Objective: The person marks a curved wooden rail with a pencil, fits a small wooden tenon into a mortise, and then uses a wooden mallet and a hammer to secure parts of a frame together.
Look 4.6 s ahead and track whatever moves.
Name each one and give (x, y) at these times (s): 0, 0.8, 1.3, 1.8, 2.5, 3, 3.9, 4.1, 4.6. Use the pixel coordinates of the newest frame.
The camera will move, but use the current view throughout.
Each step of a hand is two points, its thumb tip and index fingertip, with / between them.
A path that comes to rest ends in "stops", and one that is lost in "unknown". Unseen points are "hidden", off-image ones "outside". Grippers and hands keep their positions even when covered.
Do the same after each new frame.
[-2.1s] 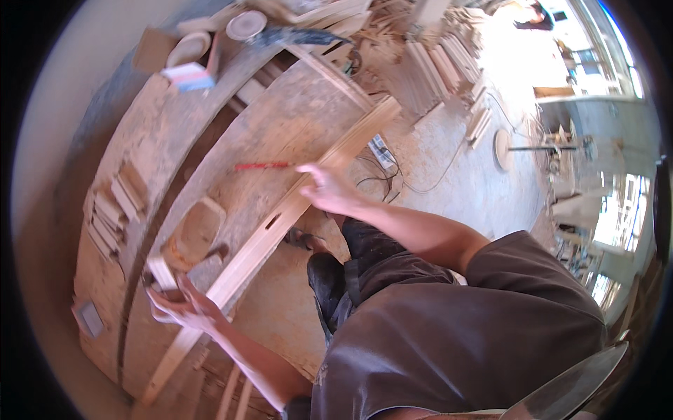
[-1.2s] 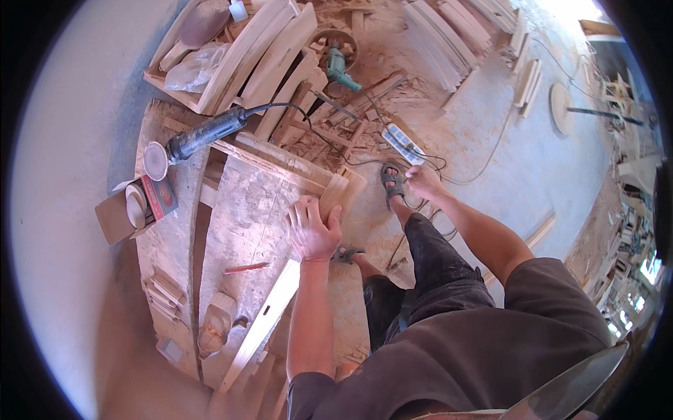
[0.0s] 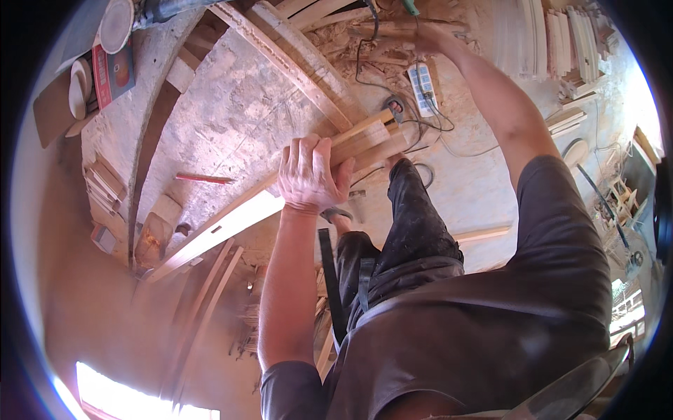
short wooden strip: (340, 150) (258, 215) (216, 240) (216, 237) (215, 243) (213, 243) (214, 244) (213, 243) (252, 234)
wooden frame saw: (384, 31) (408, 182) (341, 216) (347, 214) (335, 210) (340, 214) (335, 216) (330, 216) (344, 213)
left hand: (348, 159)/(327, 139) (268, 222)/(260, 207) (225, 240)/(213, 230) (224, 240)/(213, 228) (223, 250)/(218, 242) (220, 252)/(216, 247) (218, 251)/(214, 251) (217, 251)/(213, 251) (251, 241)/(252, 242)
right hand: (412, 47)/(414, 40) (406, 213)/(411, 216) (362, 249)/(370, 241) (361, 246)/(369, 244) (352, 246)/(361, 238) (351, 242)/(360, 240) (345, 243)/(355, 236) (342, 242)/(351, 239) (358, 249)/(366, 241)

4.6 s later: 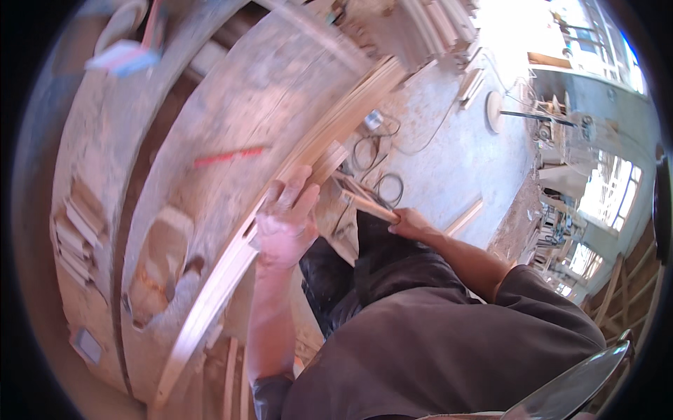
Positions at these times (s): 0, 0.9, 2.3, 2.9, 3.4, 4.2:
short wooden strip: (311, 183) (393, 71) (382, 79) (387, 77) (381, 84) (388, 82)
wooden frame saw: (364, 197) (446, 131) (477, 66) (470, 54) (473, 58) (451, 32)
left hand: (308, 200)/(316, 189) (392, 85)/(400, 77) (387, 91)/(398, 85) (394, 89)/(398, 77) (387, 92)/(368, 66) (390, 89)/(373, 64)
right hand: (391, 230)/(392, 223) (448, 159)/(452, 162) (524, 140)/(518, 145) (506, 125)/(504, 133) (510, 135)/(511, 141) (480, 104)/(487, 112)

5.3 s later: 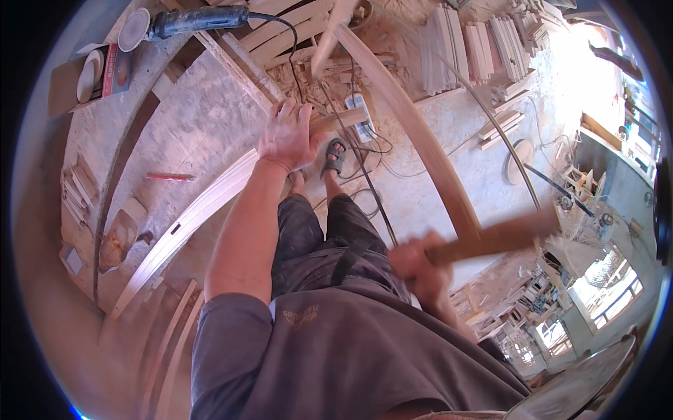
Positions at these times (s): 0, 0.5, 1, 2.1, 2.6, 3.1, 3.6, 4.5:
wooden frame saw: (415, 121) (425, 131) (425, 138) (409, 109) (381, 78) (393, 86) (394, 92) (413, 56)
right hand: (406, 241)/(409, 251) (411, 252)/(422, 260) (413, 265)/(421, 270) (399, 216)/(409, 227) (381, 172)/(386, 185) (403, 200)/(411, 210) (398, 195)/(408, 206) (429, 200)/(440, 213)

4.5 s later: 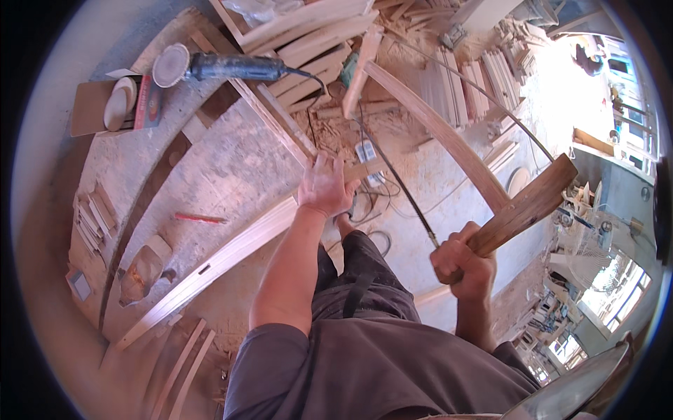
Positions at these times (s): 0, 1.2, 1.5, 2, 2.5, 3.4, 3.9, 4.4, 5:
short wooden strip: (348, 174) (346, 178) (301, 189) (221, 214) (209, 231) stops
small wooden tenon: hidden (377, 164) (350, 165) (253, 198) (216, 291) (104, 266) (105, 264) (106, 267) (109, 262)
wooden frame saw: (442, 128) (336, 113) (336, 113) hidden hidden hidden hidden hidden hidden
glue spatula: hidden hidden hidden hidden (141, 275) (144, 256) (143, 248) (150, 241) (153, 259)
left hand: (355, 182)/(339, 159) (354, 185)/(351, 161) (322, 191)/(317, 170) (232, 222)/(223, 202) (210, 299)/(199, 287) (110, 270)/(95, 261) (111, 270)/(97, 260) (110, 272)/(97, 261) (113, 268)/(105, 258)
right hand: (450, 237)/(459, 247) (379, 164)/(368, 168) (337, 174)/(337, 169) (255, 200)/(252, 199) (216, 283)/(220, 284) (146, 259)/(143, 256) (151, 249)/(152, 247) (151, 251)/(154, 246) (153, 242)/(154, 238)

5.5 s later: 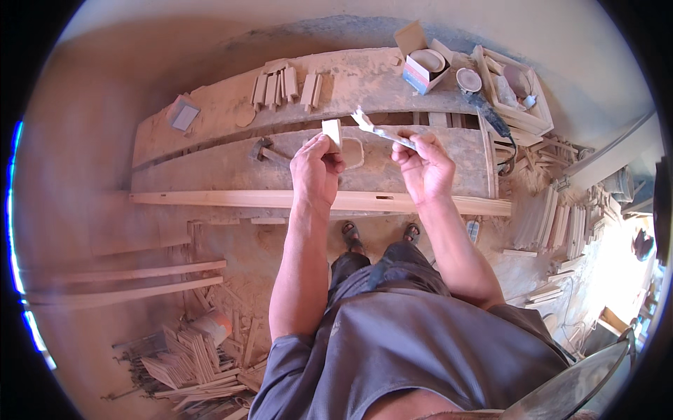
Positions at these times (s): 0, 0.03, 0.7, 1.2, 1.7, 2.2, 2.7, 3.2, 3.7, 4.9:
small wooden tenon: (332, 132) (338, 134) (396, 164) (407, 172) (438, 198) (425, 200) (412, 216) (373, 219) (382, 215) (266, 194)
glue spatula: (385, 133) (385, 133) (426, 172) (426, 174) (439, 157) (460, 183) (416, 180) (441, 198) (421, 195) (346, 158)
left hand: (325, 137)/(333, 141) (330, 140)/(337, 143) (382, 165)/(392, 162) (394, 172)/(402, 186) (416, 202)/(424, 196) (403, 206)/(414, 203) (388, 222)/(397, 219) (360, 230)/(367, 226) (367, 224)/(372, 221) (265, 202)/(271, 202)
right hand: (421, 143)/(417, 141) (422, 143)/(418, 140) (463, 180)/(464, 180) (462, 186)/(461, 187) (486, 168)/(482, 165) (503, 187)/(502, 187) (448, 177)/(448, 180) (461, 188)/(462, 188) (435, 174)/(433, 174) (324, 202)/(315, 190)

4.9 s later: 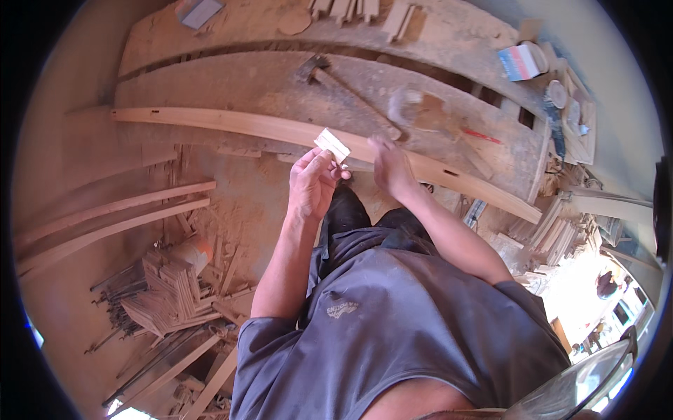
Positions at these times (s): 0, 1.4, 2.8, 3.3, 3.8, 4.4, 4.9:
small wooden tenon: (332, 145) (451, 165) hidden (452, 171) stops
hatchet-style hammer: (349, 97) (414, 254) (453, 196) (468, 208) (470, 218) (462, 237) (468, 241)
left hand: (323, 152)/(331, 154) (441, 160)/(440, 157) (440, 166)/(440, 164) (412, 141)/(411, 133) stops
right hand: (380, 157)/(372, 140) (396, 272)/(399, 271) (432, 208)/(432, 206) (441, 218)/(452, 219) (441, 219)/(453, 214) (434, 218)/(445, 216) (439, 217)/(446, 217)

